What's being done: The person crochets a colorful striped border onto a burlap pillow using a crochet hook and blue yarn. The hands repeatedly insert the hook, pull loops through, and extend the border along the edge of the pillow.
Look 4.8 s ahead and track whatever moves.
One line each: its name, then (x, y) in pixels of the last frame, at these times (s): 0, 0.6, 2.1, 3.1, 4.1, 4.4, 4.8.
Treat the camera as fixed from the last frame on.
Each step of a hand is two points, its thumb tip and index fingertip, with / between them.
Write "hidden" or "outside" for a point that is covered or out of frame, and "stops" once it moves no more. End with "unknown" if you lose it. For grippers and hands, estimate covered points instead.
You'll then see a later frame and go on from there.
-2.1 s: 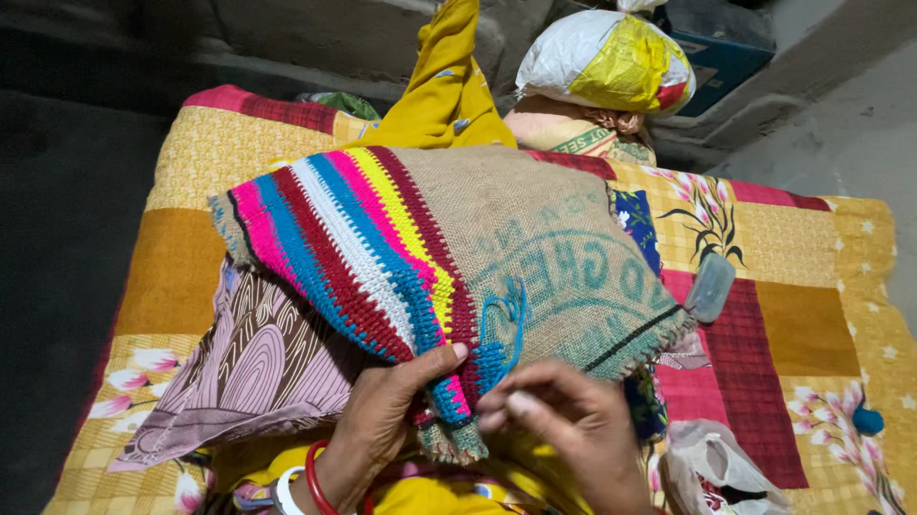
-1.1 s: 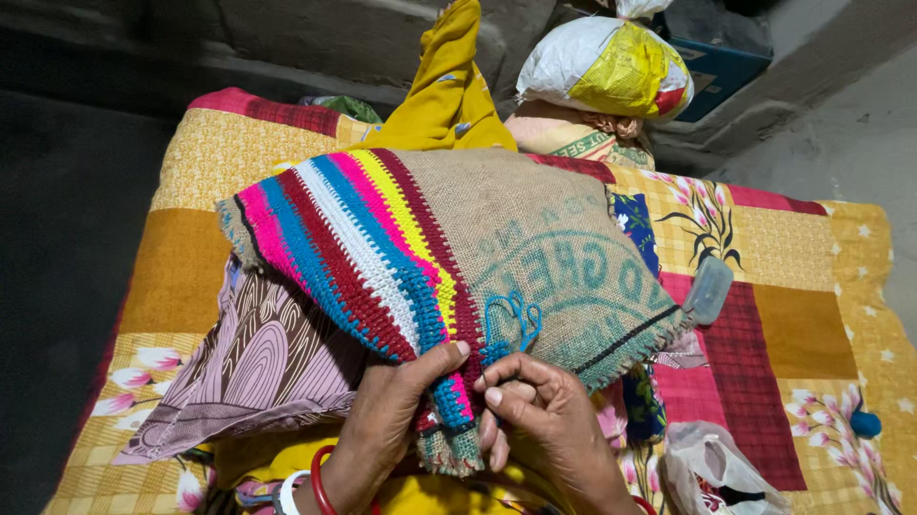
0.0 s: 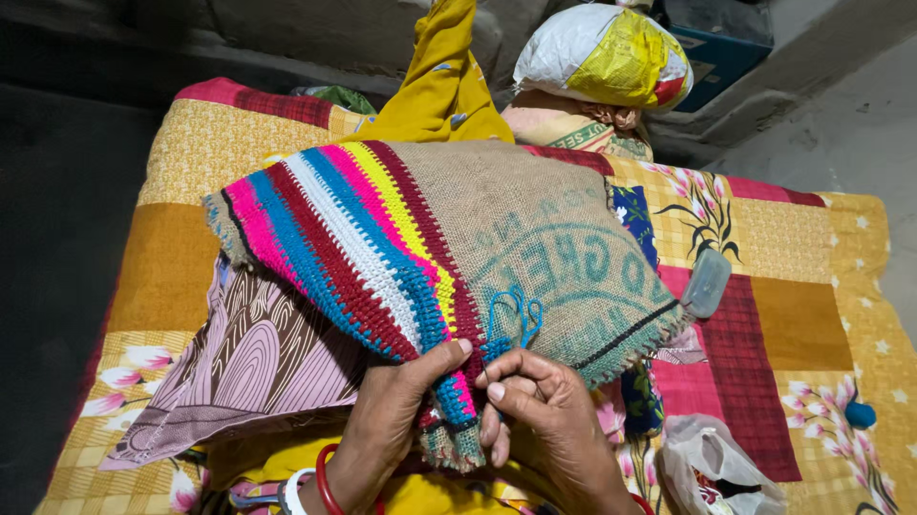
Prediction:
strand of blue yarn: (514, 312) (518, 313) (502, 335) (514, 313) (575, 278) (570, 275) (573, 285)
thin metal needle: (479, 375) (479, 366) (509, 310) (527, 316) (636, 230) (623, 231) (584, 266)
left hand: (458, 348)/(464, 366) (468, 349)/(461, 350) (469, 347)/(461, 325) (460, 345)/(454, 313) (458, 341)/(455, 308) (450, 336)/(452, 332) (457, 351)/(461, 320)
right hand: (493, 387)/(485, 382) (491, 380)/(483, 371) (525, 326)/(519, 303) (557, 331)/(534, 313) (645, 232)/(644, 224) (632, 236)/(631, 228) (728, 199)/(728, 161)

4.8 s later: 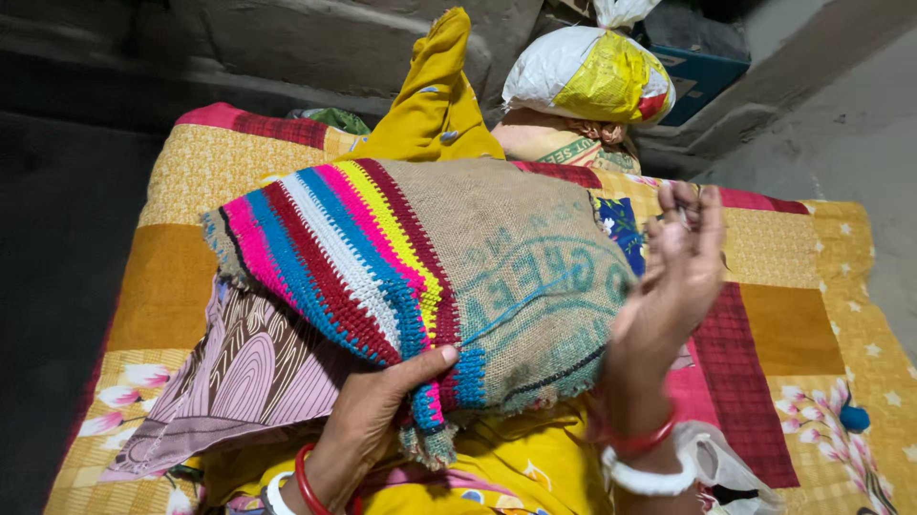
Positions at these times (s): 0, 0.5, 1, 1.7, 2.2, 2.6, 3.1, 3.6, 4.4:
strand of blue yarn: (552, 290) (359, 406) (395, 406) (409, 408) (417, 398) (419, 408) (426, 405) (432, 404) (444, 398)
thin metal needle: (565, 272) (515, 318) (463, 366) (463, 368) (459, 363) (461, 353) (450, 336) (453, 322) (457, 333)
left hand: (442, 356)/(447, 327) (429, 344)/(448, 347) (436, 351)/(445, 353) (436, 349)/(439, 338) (429, 342)/(439, 351) (438, 347)/(442, 347) (441, 357)/(449, 341) (442, 359)/(446, 339) (446, 357)/(443, 331)
right hand: (692, 204)/(693, 169) (467, 396)/(464, 341) (475, 378)/(467, 372) (475, 381)/(468, 371) (468, 381)/(460, 372) (469, 362)/(472, 343) (458, 343)/(454, 327) (456, 332)/(466, 325) (464, 341)/(464, 336)

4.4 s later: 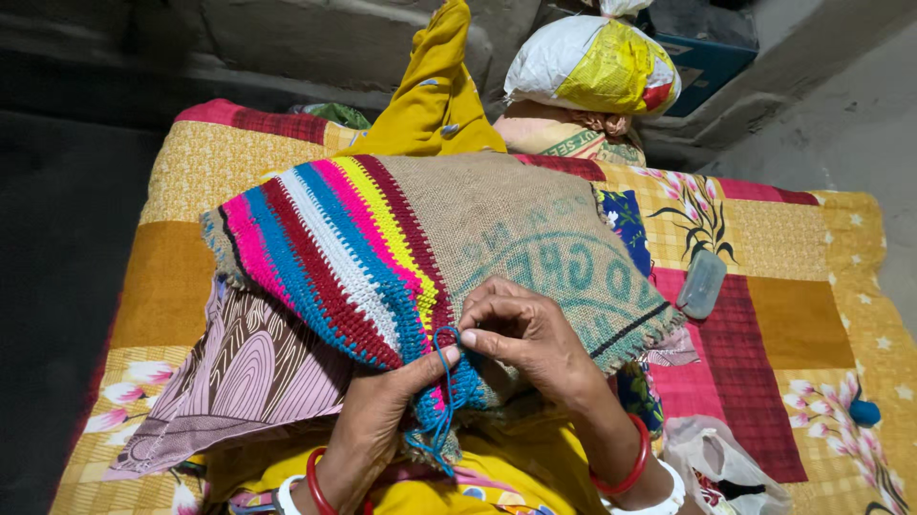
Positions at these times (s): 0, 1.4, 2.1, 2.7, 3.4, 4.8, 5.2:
strand of blue yarn: (446, 398) (630, 298) (370, 375) (442, 344) stops
thin metal needle: (458, 332) hidden hidden (472, 373) (467, 364) stops
left hand: (447, 356)/(445, 329) (440, 347)/(448, 337) (431, 347)/(441, 345) stops
right hand: (466, 340)/(466, 335) (844, 258)/(832, 265) (452, 421)/(444, 412) (483, 381)/(477, 377) (479, 371)/(471, 367) stops

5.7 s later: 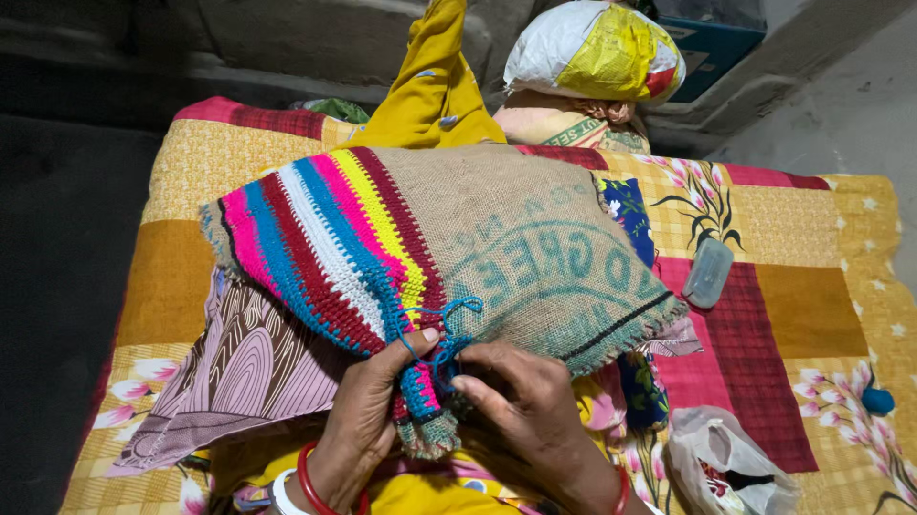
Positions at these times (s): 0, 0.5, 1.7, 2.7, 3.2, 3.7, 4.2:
strand of blue yarn: (444, 330) (440, 333) (642, 288) (526, 310) stops
thin metal needle: (457, 340) (450, 325) hidden (471, 369) (466, 364) (468, 359) (463, 355)
left hand: (425, 336)/(432, 328) (441, 351)/(447, 329) (418, 360)/(437, 336) (436, 339)/(443, 343) (431, 338)/(439, 334) (432, 337)/(439, 332) (427, 335)/(437, 342)
right hand: (461, 385)/(466, 360) (464, 337)/(459, 322) (856, 251)/(844, 250) (480, 378)/(474, 374) (478, 375)/(470, 369) (479, 367)/(471, 364) (476, 366)/(469, 360)

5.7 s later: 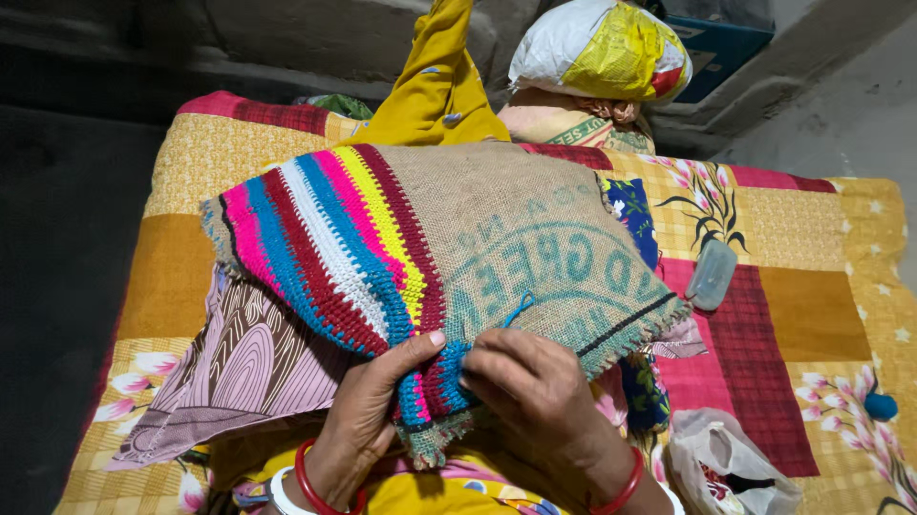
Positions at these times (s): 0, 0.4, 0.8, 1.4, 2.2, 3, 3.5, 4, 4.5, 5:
strand of blue yarn: (517, 309) (461, 364) (523, 303) (514, 297) (555, 304) (516, 337) (525, 336) (524, 334) (521, 335) (473, 374)
thin metal needle: hidden (465, 333) (469, 336) (476, 343) (599, 295) (483, 384) (466, 374) (463, 367) (456, 364) (464, 335)
left hand: (431, 343)/(442, 334) (446, 359)/(446, 339) (448, 363)/(448, 339) (447, 360)/(454, 344) (433, 345)/(444, 333) (437, 350)/(446, 340) (438, 350)/(440, 339) (442, 349)/(442, 343) (439, 345)/(441, 344) (450, 376)/(455, 354)
right hand: (466, 387)/(472, 363) (475, 338)/(472, 327) (604, 224)/(610, 221) (487, 351)/(485, 338) (606, 296)/(610, 293) (497, 395)/(495, 388) (474, 384)/(467, 379) (474, 376)/(464, 371) (462, 381)/(459, 373) (471, 355)/(475, 325)

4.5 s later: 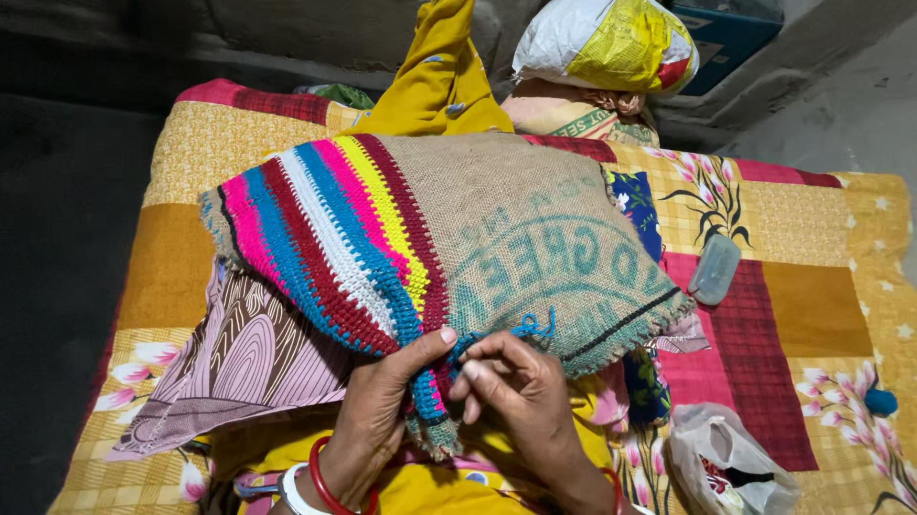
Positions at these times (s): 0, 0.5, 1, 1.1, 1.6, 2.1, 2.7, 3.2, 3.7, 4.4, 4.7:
strand of blue yarn: (527, 328) (480, 366) (591, 255) (545, 274) (512, 281) (501, 280) (527, 257) (510, 301) stops
thin metal needle: (461, 356) (471, 327) (477, 327) (479, 327) (485, 327) (517, 240) (558, 201) (492, 374) (468, 368) (469, 362) (465, 360)
left hand: (445, 337)/(447, 336) (455, 368)/(461, 346) (463, 370)/(458, 335) (462, 368)/(457, 334) (462, 369)/(459, 336) (461, 368)/(459, 340) (461, 367)/(457, 331) (446, 347)/(451, 328) stops
right hand: (468, 373)/(464, 365) (478, 347)/(482, 317) (735, 162)/(715, 180) (638, 221)/(634, 212) (495, 334)/(495, 322) (525, 245)/(525, 238) (564, 200)/(563, 192) (507, 375)/(500, 365) (477, 381)/(469, 375) (478, 372)/(469, 369) (474, 375)/(469, 368)

